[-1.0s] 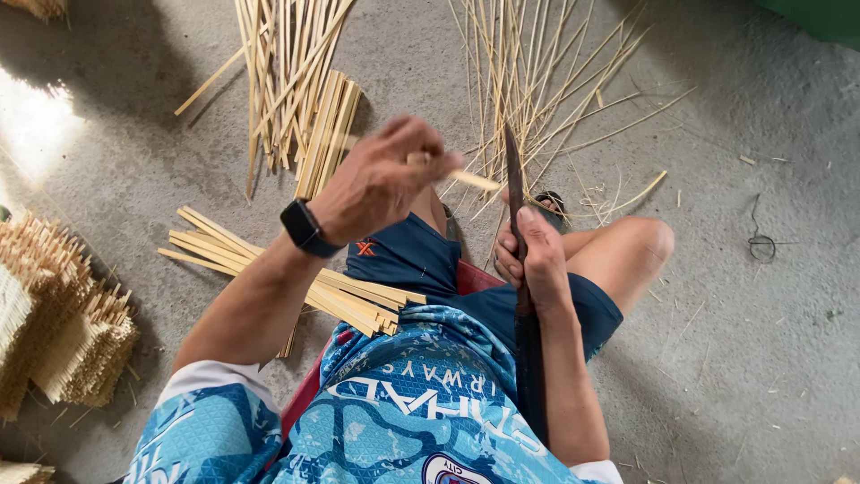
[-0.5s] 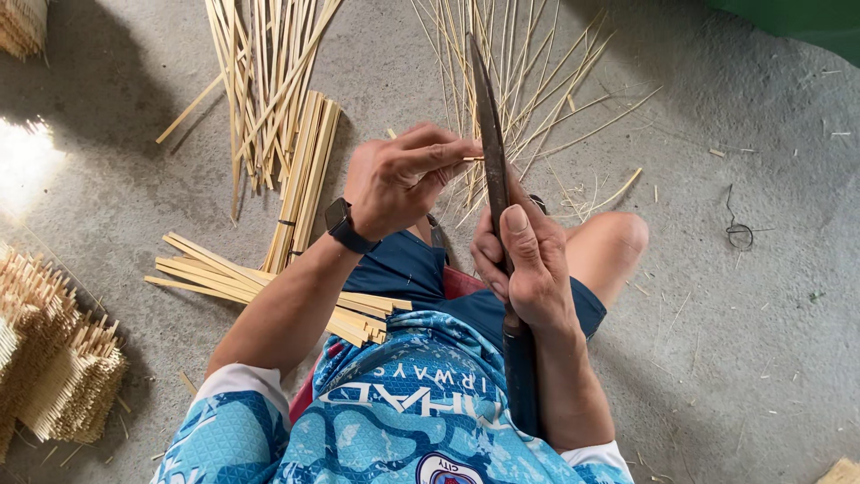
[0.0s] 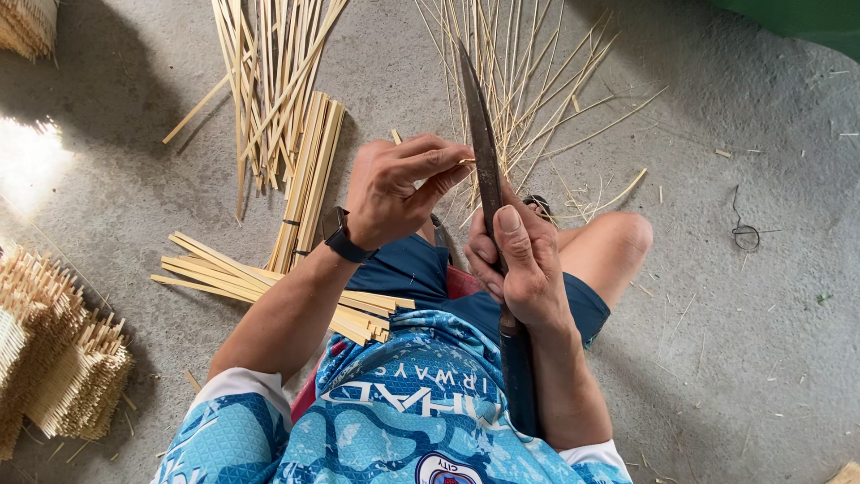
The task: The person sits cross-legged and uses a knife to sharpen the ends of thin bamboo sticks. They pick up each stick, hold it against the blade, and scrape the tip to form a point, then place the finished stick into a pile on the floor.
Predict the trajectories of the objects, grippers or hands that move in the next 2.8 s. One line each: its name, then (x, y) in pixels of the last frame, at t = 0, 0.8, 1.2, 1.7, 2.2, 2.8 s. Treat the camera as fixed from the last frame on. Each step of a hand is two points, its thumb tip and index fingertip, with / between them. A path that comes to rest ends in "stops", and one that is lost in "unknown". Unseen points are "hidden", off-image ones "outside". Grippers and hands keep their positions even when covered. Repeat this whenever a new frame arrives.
left hand: (467, 169)/(472, 155) (468, 180)/(475, 161) (475, 189)/(482, 171) (459, 187)/(465, 173) (459, 173)/(462, 165) (449, 129)/(445, 117)
right hand: (505, 211)/(479, 158) (497, 213)/(475, 171) (500, 213)/(491, 173) (542, 202)/(502, 202) (504, 211)/(485, 158) (447, 197)/(443, 159)

